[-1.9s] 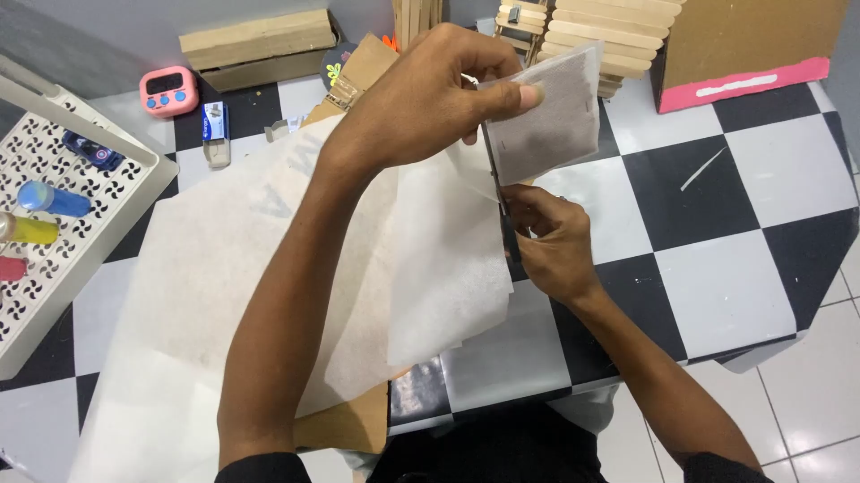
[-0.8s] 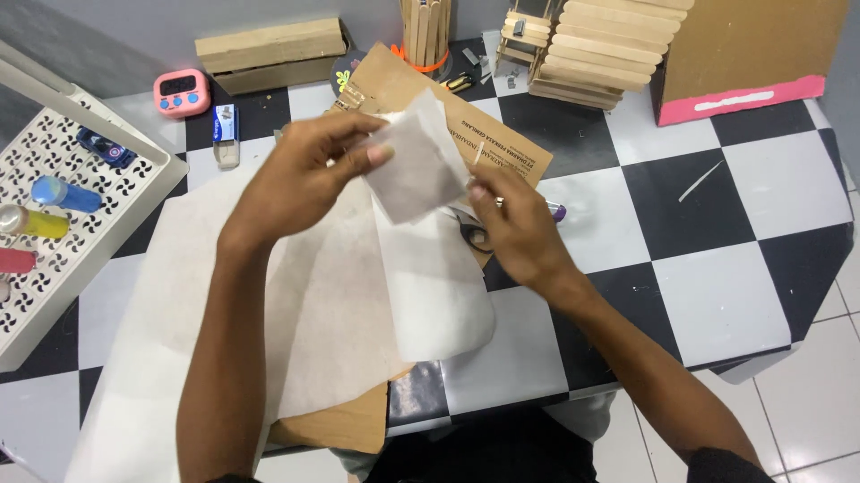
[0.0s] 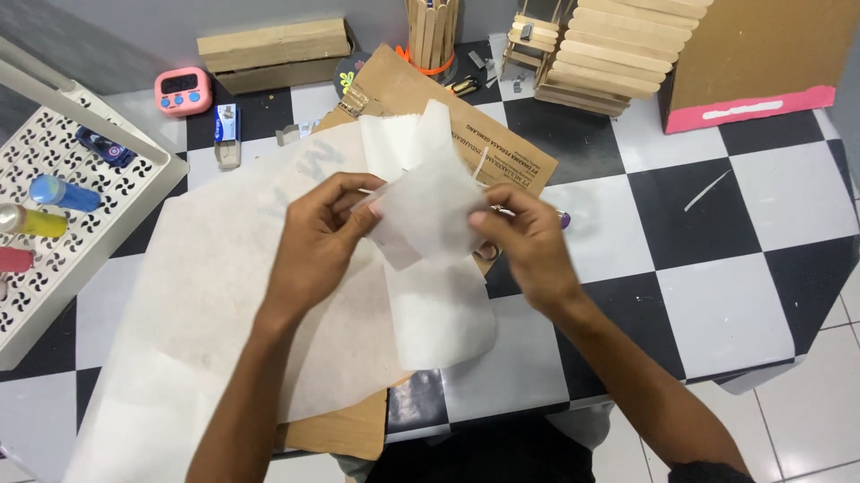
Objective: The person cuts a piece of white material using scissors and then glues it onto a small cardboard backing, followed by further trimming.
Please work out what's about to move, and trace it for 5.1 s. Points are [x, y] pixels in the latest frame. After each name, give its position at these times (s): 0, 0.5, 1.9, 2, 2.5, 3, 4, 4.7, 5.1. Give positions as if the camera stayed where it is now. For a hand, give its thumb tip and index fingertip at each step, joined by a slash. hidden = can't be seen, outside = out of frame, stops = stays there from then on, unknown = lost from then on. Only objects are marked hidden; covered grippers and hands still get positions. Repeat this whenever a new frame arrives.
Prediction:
small white fabric-covered square: [427, 212] [436, 215] [442, 217] [447, 221] [461, 210] [441, 196] [411, 171] [409, 166] [416, 169]
purple stapler: [564, 219] [564, 219] [564, 219] [564, 219] [564, 219] [564, 219] [480, 245] [474, 251] [471, 243]
left hand: [384, 206]/[388, 184] [408, 223]/[401, 196] [433, 221]/[440, 216] [439, 228]/[445, 222] [447, 240]/[449, 235] [425, 226]/[428, 222] [396, 216]/[403, 204] [396, 206]/[401, 199] [406, 209]/[409, 202]
right hand: [475, 220]/[472, 210] [466, 227]/[486, 208] [475, 206]/[489, 162] [475, 206]/[481, 169] [487, 183]/[489, 174] [473, 166]/[469, 147] [484, 257]/[469, 219] [483, 227]/[446, 210] [474, 218]/[441, 201]

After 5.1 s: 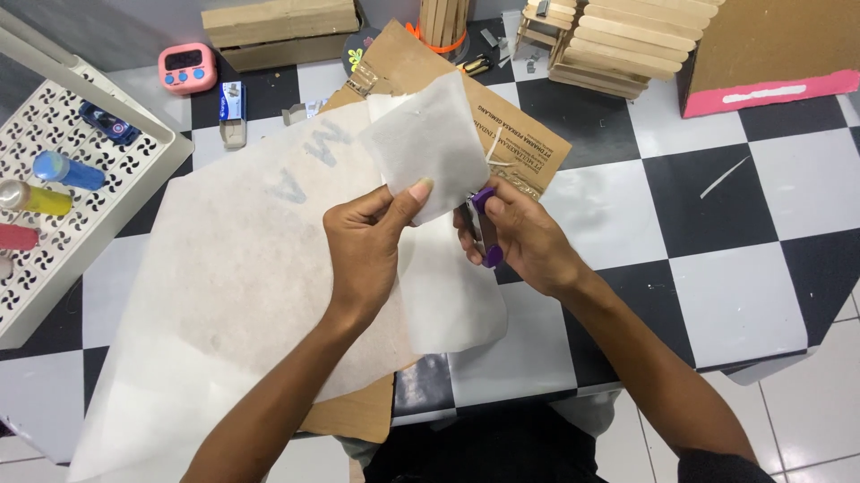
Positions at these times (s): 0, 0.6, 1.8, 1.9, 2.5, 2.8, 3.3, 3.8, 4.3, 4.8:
small white fabric-covered square: [427, 150] [434, 155] [444, 160] [442, 159] [446, 161] [449, 164] [447, 196] [449, 172] [441, 154] [429, 161]
purple stapler: [484, 227] [492, 223] [497, 225] [496, 226] [497, 231] [500, 231] [557, 171] [532, 171] [520, 191] [492, 245]
left hand: [416, 192]/[420, 185] [424, 191]/[426, 182] [428, 205]/[435, 203] [428, 205]/[434, 201] [431, 208]/[438, 206] [433, 208]/[441, 211] [430, 207]/[434, 205] [429, 176]/[436, 162] [455, 200]/[451, 189] [444, 206]/[438, 197]
right hand: [487, 201]/[451, 185] [491, 195]/[463, 193] [492, 203]/[471, 193] [492, 205]/[470, 195] [488, 210]/[473, 207] [492, 208]/[475, 206] [514, 183]/[531, 141] [488, 188]/[511, 155] [476, 197]/[501, 170] [482, 224]/[457, 212]

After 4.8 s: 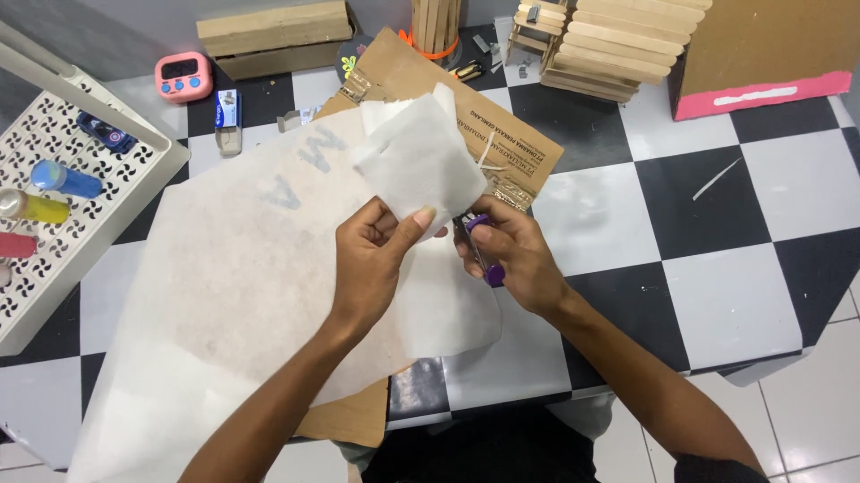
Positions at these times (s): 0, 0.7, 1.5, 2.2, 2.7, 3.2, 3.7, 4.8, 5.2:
small white fabric-covered square: [419, 166] [428, 167] [418, 163] [424, 166] [436, 169] [435, 172] [440, 173] [442, 174] [433, 182]
purple stapler: [481, 248] [485, 245] [488, 238] [478, 245] [478, 246] [482, 243] [487, 245] [504, 209] [489, 221]
left hand: [433, 211]/[429, 201] [436, 211]/[434, 204] [435, 211]/[430, 208] [440, 212]/[435, 216] [450, 215]/[446, 222] [468, 212]/[465, 223] [442, 222]/[443, 233] [444, 213]/[445, 214] [431, 213]/[436, 208]
right hand: [472, 228]/[448, 216] [474, 233]/[456, 198] [473, 219]/[467, 195] [466, 216]/[454, 223] [462, 219]/[454, 213] [466, 217]/[459, 211] [469, 220]/[464, 211] [468, 205]/[484, 174] [449, 216]/[466, 187]

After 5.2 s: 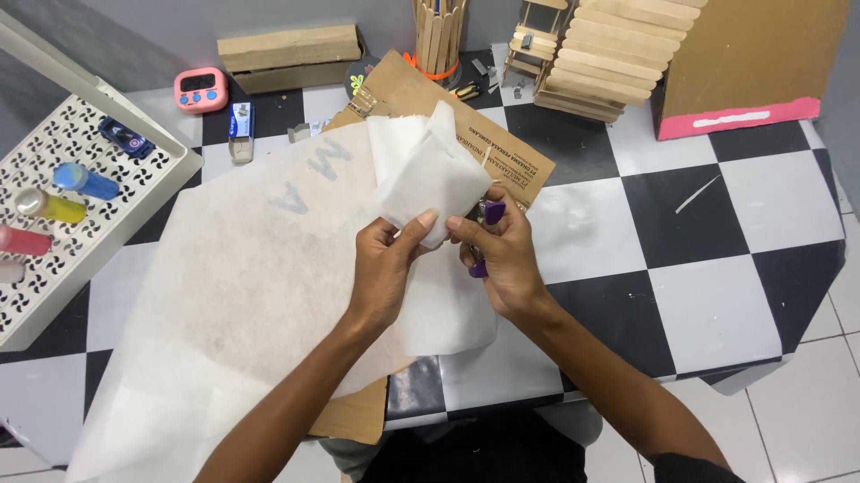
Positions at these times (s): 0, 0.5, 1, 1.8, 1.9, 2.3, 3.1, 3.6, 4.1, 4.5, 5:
small white fabric-covered square: [435, 188] [418, 167] [403, 175] [416, 193] [418, 194] [422, 193] [400, 205] [410, 207] [391, 198] [400, 196] [415, 205]
purple stapler: [486, 225] [470, 234] [467, 239] [465, 249] [466, 250] [468, 252] [495, 211] [479, 211] [463, 247] stops
left hand: [434, 216]/[438, 213] [420, 199]/[422, 199] [426, 204]/[415, 202] [433, 220]/[430, 231] [434, 220]/[431, 231] [435, 217]/[431, 223] [392, 225]/[390, 231] [407, 212]/[409, 201] [413, 223]/[408, 220] [429, 229]/[413, 230] [433, 236]/[422, 245]
right hand: [450, 219]/[466, 194] [455, 215]/[452, 197] [463, 210]/[441, 207] [446, 225]/[439, 224] [447, 226]/[442, 225] [449, 226]/[445, 223] [467, 204]/[472, 179] [442, 230]/[463, 194] [453, 235]/[436, 216] [451, 218]/[439, 245] [442, 228]/[438, 237]

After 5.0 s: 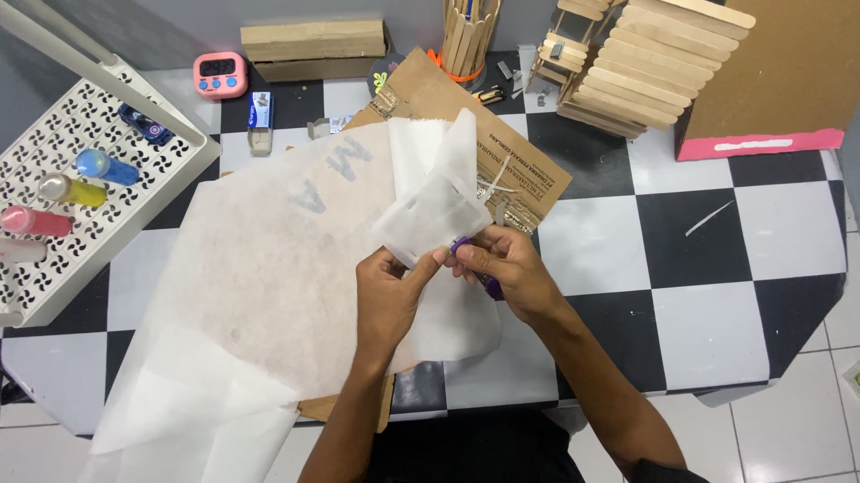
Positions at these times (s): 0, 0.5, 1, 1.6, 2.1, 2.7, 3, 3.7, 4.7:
small white fabric-covered square: [431, 220] [432, 223] [436, 224] [431, 221] [440, 228] [401, 222] [396, 228] [426, 237] [410, 241]
purple stapler: [477, 267] [478, 271] [477, 273] [476, 274] [478, 275] [490, 227] [515, 224] [537, 242] [537, 242]
left hand: [447, 254]/[435, 258] [444, 253]/[437, 266] [446, 252]/[441, 269] [443, 252]/[438, 267] [446, 261]/[441, 273] [411, 243]/[417, 257] [425, 246]/[418, 249] [433, 253]/[428, 246] [431, 242]/[422, 283]
right hand: [457, 246]/[452, 251] [456, 249]/[455, 256] [456, 246]/[455, 254] [461, 246]/[451, 254] [460, 247]/[457, 250] [473, 233]/[484, 203] [499, 230]/[520, 201] [446, 238]/[446, 238] [457, 234]/[452, 233]

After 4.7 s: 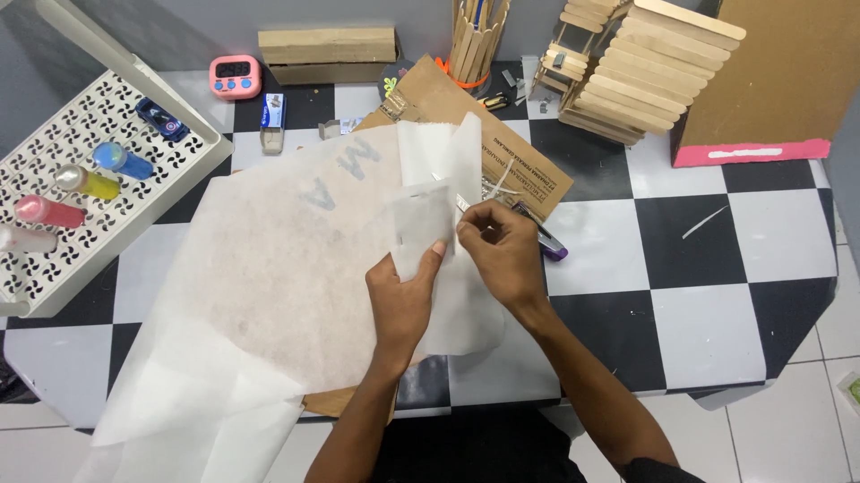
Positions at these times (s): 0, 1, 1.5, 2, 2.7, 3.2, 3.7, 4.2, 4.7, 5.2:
small white fabric-covered square: [421, 231] [423, 214] [434, 196] [443, 204] [451, 206] [416, 199] [400, 200] [404, 204] [400, 199] [393, 196]
black-handled scissors: [465, 208] [465, 208] [465, 208] [465, 208] [465, 208] [465, 208] [478, 207] [478, 218] [483, 200] [477, 245]
purple stapler: [546, 239] [518, 222] [483, 249] [488, 245] [491, 250] [525, 207] [562, 216] stops
left hand: [441, 232]/[432, 272] [445, 244]/[435, 234] [449, 230]/[438, 228] [457, 238]/[448, 242] [456, 231]/[457, 237] [432, 219]/[426, 232] [437, 219]/[418, 212] [441, 230]/[421, 213] [434, 225]/[415, 207] [431, 221]/[412, 205]
right hand: [465, 228]/[460, 226] [508, 230]/[524, 204] [476, 226]/[456, 229] [477, 223]/[467, 232] [475, 224]/[470, 232] [516, 206]/[530, 186] [488, 235]/[488, 221] [491, 250]/[496, 232] [473, 248]/[474, 205] [446, 295]/[450, 241]

